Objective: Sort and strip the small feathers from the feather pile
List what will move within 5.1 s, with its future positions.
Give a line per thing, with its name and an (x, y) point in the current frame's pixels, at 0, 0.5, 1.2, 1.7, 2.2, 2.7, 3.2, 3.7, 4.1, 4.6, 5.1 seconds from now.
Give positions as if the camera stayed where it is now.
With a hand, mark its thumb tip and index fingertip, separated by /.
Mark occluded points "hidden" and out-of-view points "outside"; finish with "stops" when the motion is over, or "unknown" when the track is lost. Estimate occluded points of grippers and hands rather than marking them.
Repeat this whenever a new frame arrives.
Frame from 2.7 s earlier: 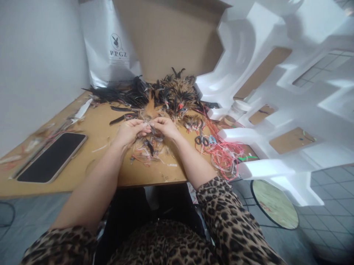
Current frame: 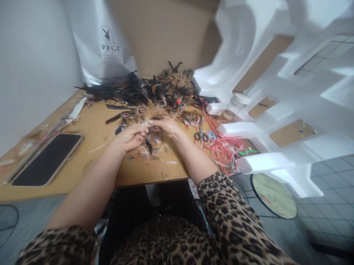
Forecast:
small brown feather bunch with white fluff: (149, 119) (151, 120) (149, 122) (151, 123) (151, 124) (151, 126) (151, 126) (148, 125) stops
right hand: (148, 122)/(151, 123) (151, 121)/(157, 121) (148, 124)/(155, 125) (148, 126)/(156, 126) (148, 128)/(154, 128) (150, 130)/(155, 129) (154, 132)/(150, 127) (154, 127)/(149, 122) (152, 127)/(146, 122) (151, 125)/(149, 122) (152, 129)/(147, 126)

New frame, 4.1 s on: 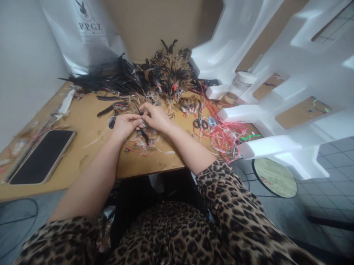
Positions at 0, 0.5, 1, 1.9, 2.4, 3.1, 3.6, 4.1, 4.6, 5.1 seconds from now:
right hand: (146, 117)/(140, 112) (145, 115)/(143, 112) (147, 119)/(141, 117) (145, 121)/(145, 123) (145, 118)/(141, 119) (145, 121)/(144, 123) (144, 121)/(144, 123) (146, 119)/(145, 121) (151, 116)/(149, 118) (151, 115)/(150, 117)

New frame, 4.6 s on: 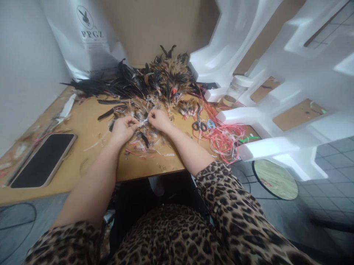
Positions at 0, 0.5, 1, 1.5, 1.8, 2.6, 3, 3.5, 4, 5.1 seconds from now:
small brown feather bunch with white fluff: (143, 119) (144, 119) (140, 114) (138, 119) (135, 114) (136, 111) (135, 110) (138, 109) (139, 110) (140, 112)
left hand: (140, 126)/(138, 125) (139, 128)/(139, 126) (136, 117)/(135, 116) (140, 121)/(137, 117) (136, 119)/(133, 115) (138, 118)/(135, 119) (139, 119)/(137, 120) (141, 120)/(139, 119) stops
right hand: (151, 119)/(149, 121) (151, 118)/(150, 120) (147, 112)/(145, 114) (143, 114)/(141, 116) (140, 115)/(143, 109) (144, 113)/(140, 108) (139, 116)/(141, 115) (140, 115)/(143, 116) (139, 115)/(142, 116) (138, 113)/(143, 116)

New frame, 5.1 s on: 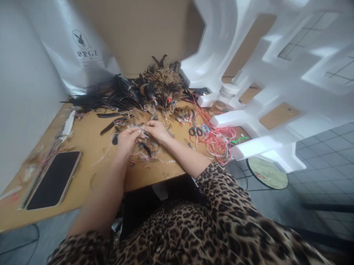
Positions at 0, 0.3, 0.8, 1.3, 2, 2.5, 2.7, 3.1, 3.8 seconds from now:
small brown feather bunch with white fluff: (142, 127) (147, 124) (186, 113) (184, 114) (183, 117) stops
left hand: (142, 131)/(141, 130) (141, 130)/(141, 129) (132, 128)/(133, 127) (119, 125)/(119, 127) (117, 125)/(120, 129) unknown
right hand: (140, 127)/(143, 129) (147, 121)/(151, 123) (193, 111)/(191, 114) (194, 113)/(194, 111) (154, 127)/(154, 128) (156, 131)/(156, 132) (156, 126)/(154, 127) stops

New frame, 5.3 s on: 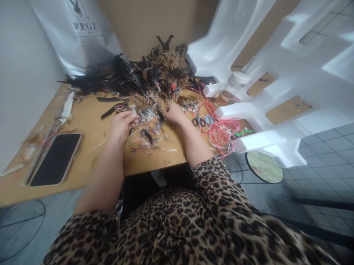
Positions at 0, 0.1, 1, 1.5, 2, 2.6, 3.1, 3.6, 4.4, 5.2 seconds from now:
dark feather: (160, 115) (160, 115) (166, 98) (156, 92) hidden hidden hidden hidden hidden hidden
long gray-brown feather: hidden hidden hidden hidden (161, 107) (177, 105) (156, 97) hidden hidden hidden
right hand: (165, 112)/(166, 115) (166, 108)/(168, 111) (171, 95)/(174, 99) (161, 95)/(160, 94) (168, 117)/(169, 115) (186, 109)/(186, 110) (162, 103)/(161, 104) (161, 109)/(162, 111) (140, 110)/(143, 113) (140, 112)/(142, 113)

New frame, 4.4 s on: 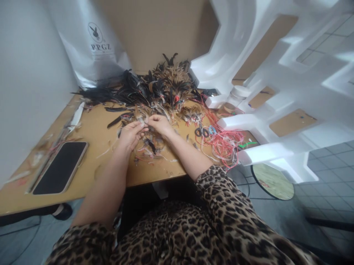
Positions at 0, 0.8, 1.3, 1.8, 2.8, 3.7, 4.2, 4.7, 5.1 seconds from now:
small gray-brown feather tuft: (142, 120) (143, 121) (143, 120) (134, 116) (135, 117) (141, 121) (144, 120) (133, 114) (132, 114)
left hand: (145, 125)/(144, 124) (146, 127)/(145, 125) (148, 128)/(146, 126) (139, 123)/(138, 122) (140, 123)/(139, 123) (146, 126)/(145, 125) (147, 126)/(146, 125) (137, 120)/(136, 121) (137, 121)/(136, 121)
right hand: (145, 120)/(148, 123) (145, 123)/(147, 123) (145, 123)/(147, 123) (150, 117)/(151, 119) (158, 122)/(157, 123) (145, 122)/(146, 123) (146, 121)/(146, 122) (154, 121)/(154, 122) (155, 123)/(155, 124)

